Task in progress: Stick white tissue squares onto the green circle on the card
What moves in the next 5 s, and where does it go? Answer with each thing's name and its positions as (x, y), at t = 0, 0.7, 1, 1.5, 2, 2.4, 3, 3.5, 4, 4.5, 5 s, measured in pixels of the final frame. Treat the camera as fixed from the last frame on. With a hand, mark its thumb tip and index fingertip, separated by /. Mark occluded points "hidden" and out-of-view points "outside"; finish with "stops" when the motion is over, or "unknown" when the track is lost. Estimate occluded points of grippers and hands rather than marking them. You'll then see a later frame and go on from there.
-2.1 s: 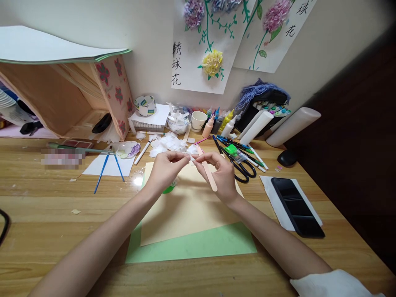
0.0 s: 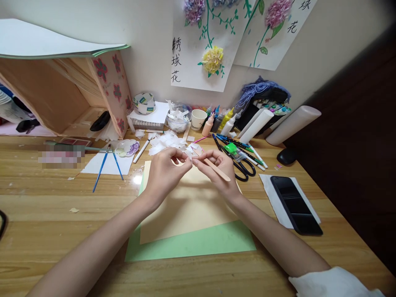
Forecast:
wooden craft stick: (214, 167) (214, 168) (215, 169) (220, 162) (214, 157) (209, 168) (217, 166) (218, 166) (217, 166) (212, 176) (219, 159)
left hand: (190, 159)/(187, 160) (196, 162)/(194, 163) (194, 162)/(192, 165) (187, 162)/(187, 162) (187, 157)/(185, 159) (195, 157)/(192, 159) (192, 158)/(189, 160) (191, 160)/(190, 161) (191, 161)/(191, 162) (197, 161)/(195, 164) (190, 163)/(190, 165)
right hand: (194, 162)/(199, 160) (197, 161)/(204, 162) (197, 161)/(205, 162) (202, 152)/(209, 153) (205, 153)/(207, 150) (194, 163)/(197, 160) (197, 158)/(202, 158) (196, 160)/(201, 158) (197, 159)/(204, 158) (199, 164)/(202, 167) (203, 153)/(212, 153)

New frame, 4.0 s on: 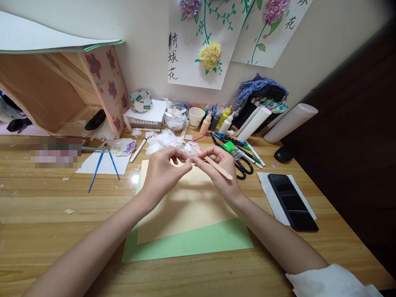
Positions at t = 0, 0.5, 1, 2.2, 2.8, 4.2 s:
wooden craft stick: (215, 165) (209, 175) (216, 158) (209, 160) (218, 150) (210, 170)
white tissue square: (192, 157) (193, 158) (194, 157) (193, 155) (193, 155) (180, 148)
left hand: (189, 159)/(188, 161) (194, 160)/(193, 163) (188, 162)/(187, 164) (188, 161)/(186, 164) (186, 162)/(183, 164) (175, 152)/(172, 155)
right hand: (194, 158)/(201, 157) (196, 163)/(199, 166) (201, 152)/(209, 152) (196, 158)/(202, 156) (204, 147)/(210, 146) (206, 177)/(208, 180)

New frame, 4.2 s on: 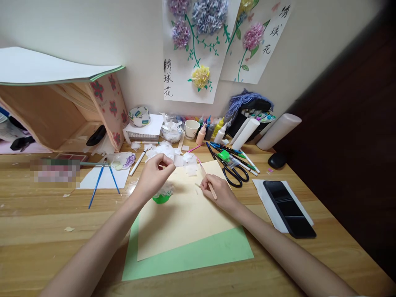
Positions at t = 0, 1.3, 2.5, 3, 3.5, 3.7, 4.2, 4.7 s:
wooden craft stick: (208, 181) (181, 193) (176, 190) (168, 177) (195, 171) (197, 171) (196, 172) (175, 194)
white tissue square: (178, 161) (166, 198) (165, 192) (165, 190) (165, 190) (165, 190) (165, 190) hidden
white tissue square: (192, 170) (192, 170) (192, 170) (192, 170) (192, 170) (190, 169) (188, 168) (162, 197)
left hand: (173, 166)/(170, 168) (162, 201)/(160, 203) (144, 185)/(146, 189) (144, 185)/(146, 189) (144, 185)/(146, 188) (145, 188)/(145, 186) (139, 190)/(140, 185) (160, 200)/(161, 203)
right hand: (204, 187)/(206, 190) (171, 200)/(176, 199) (182, 183)/(183, 201) (158, 163)/(169, 183) (192, 174)/(192, 175) (195, 174)/(193, 176) (194, 176)/(194, 178) (161, 202)/(169, 198)

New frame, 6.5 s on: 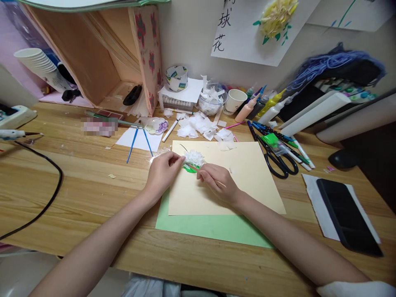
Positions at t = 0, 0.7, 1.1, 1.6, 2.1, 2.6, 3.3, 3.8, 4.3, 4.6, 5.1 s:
wooden craft stick: (201, 172) (197, 155) (217, 145) (200, 163) (195, 157) (199, 154) (198, 156) (198, 145) (234, 128) (208, 137) (195, 133)
left hand: (183, 158)/(182, 163) (177, 154)/(177, 164) (176, 154)/(176, 164) (176, 153)/(177, 162) (177, 155)/(177, 164) (181, 163)/(180, 163) (180, 161)/(179, 163) (180, 158)/(178, 160) (176, 155)/(177, 160) stops
right hand: (202, 173)/(199, 182) (192, 141)/(196, 161) (207, 129)/(210, 155) (193, 155)/(199, 174) (185, 148)/(195, 165) (190, 144)/(199, 166) (187, 147)/(198, 167) (192, 135)/(196, 149) (224, 121)/(221, 132) (206, 143)/(204, 142) (197, 134)/(193, 138)

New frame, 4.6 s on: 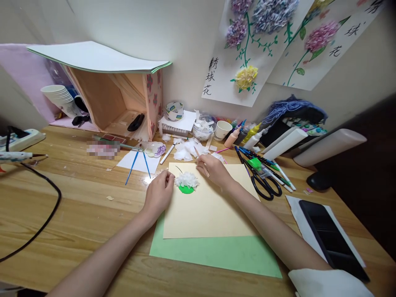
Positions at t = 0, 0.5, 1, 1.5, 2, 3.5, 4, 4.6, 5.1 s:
wooden craft stick: (202, 161) (191, 157) (204, 167) (199, 184) (203, 198) (192, 167) (211, 165) (186, 155) (203, 169)
white tissue square: hidden (187, 154) (191, 170) (186, 188) (184, 189) (186, 182) (186, 183) (186, 183) hidden
white tissue square: hidden hidden hidden hidden hidden hidden hidden (179, 156) (188, 174)
left hand: (173, 175)/(174, 181) (173, 178)/(174, 182) (174, 174)/(176, 171) (185, 188)/(184, 193) (181, 187)/(179, 189) (176, 177)/(174, 185) (175, 176)/(174, 183) (174, 177)/(174, 183) (179, 176)/(179, 174)
right hand: (200, 166)/(198, 165) (192, 158)/(189, 161) (196, 171)/(196, 169) (192, 188)/(193, 186) (206, 193)/(202, 208) (183, 156)/(189, 174) (201, 156)/(200, 168) (186, 162)/(183, 161) (191, 172)/(195, 170)

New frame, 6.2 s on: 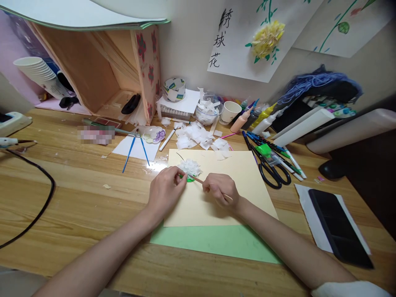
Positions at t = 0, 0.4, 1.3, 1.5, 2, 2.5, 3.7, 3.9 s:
wooden craft stick: (212, 187) (202, 163) (183, 143) (184, 137) (201, 158) (201, 173) (199, 177) (199, 177)
white tissue square: hidden hidden (180, 150) (178, 142) (183, 161) (186, 171) (182, 176) (183, 175)
left hand: (185, 176)/(184, 179) (173, 166)/(172, 175) (173, 166)/(173, 173) (173, 166)/(174, 173) (179, 166)/(179, 167) (182, 175)/(180, 179) (176, 173)/(177, 177) (177, 173)/(177, 177)
right hand: (211, 183)/(206, 195) (198, 148)/(202, 169) (180, 150)/(180, 148) (182, 144)/(180, 144) (186, 162)/(195, 162) (191, 179)/(195, 179) (197, 171)/(201, 188) (196, 169)/(200, 185)

